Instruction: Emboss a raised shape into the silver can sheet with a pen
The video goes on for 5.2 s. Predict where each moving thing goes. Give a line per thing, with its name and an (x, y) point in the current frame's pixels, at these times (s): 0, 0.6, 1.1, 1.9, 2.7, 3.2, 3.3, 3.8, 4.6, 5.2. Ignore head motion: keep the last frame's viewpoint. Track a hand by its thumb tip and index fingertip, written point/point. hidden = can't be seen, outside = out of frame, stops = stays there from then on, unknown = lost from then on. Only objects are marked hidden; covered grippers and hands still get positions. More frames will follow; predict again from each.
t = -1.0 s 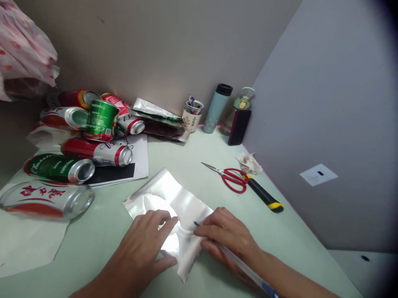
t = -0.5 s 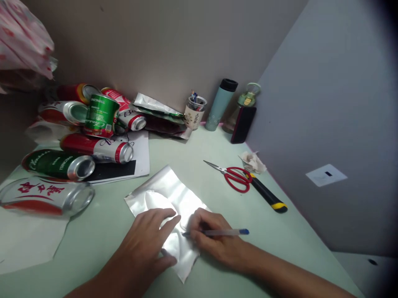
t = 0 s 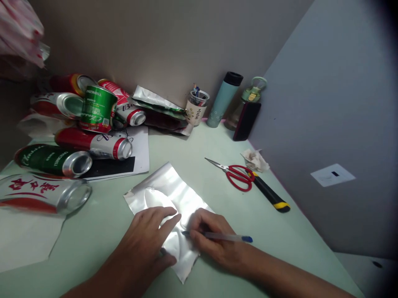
clear ballpoint pen with blue end: (218, 236) (218, 241) (218, 232) (218, 240) (219, 242) (220, 244) (220, 244) (221, 246) (221, 241) (220, 245)
right hand: (194, 234)/(199, 239) (194, 236)/(198, 240) (192, 231)/(199, 237) (192, 236)/(199, 241) (193, 239)/(202, 244) (193, 242)/(204, 246) (193, 243)/(205, 246) (195, 247)/(208, 248) (194, 237)/(200, 240) (193, 241)/(201, 244)

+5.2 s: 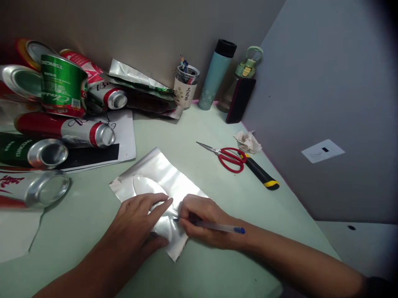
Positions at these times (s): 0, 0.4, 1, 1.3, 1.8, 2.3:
silver can sheet: (162, 198) (162, 198) (161, 198) (154, 199) (138, 201) (171, 215)
clear ballpoint pen with blue end: (210, 224) (211, 226) (211, 222) (218, 203) (215, 220) (213, 172)
left hand: (157, 229)/(173, 203) (158, 230)/(173, 203) (158, 232)/(172, 203) (163, 229)/(171, 201) (153, 216)/(157, 191) (158, 235)/(167, 213)
right hand: (183, 223)/(191, 225) (183, 226)/(194, 228) (185, 225)/(195, 224) (188, 209)/(191, 207) (188, 215)/(197, 208) (192, 171)/(193, 165)

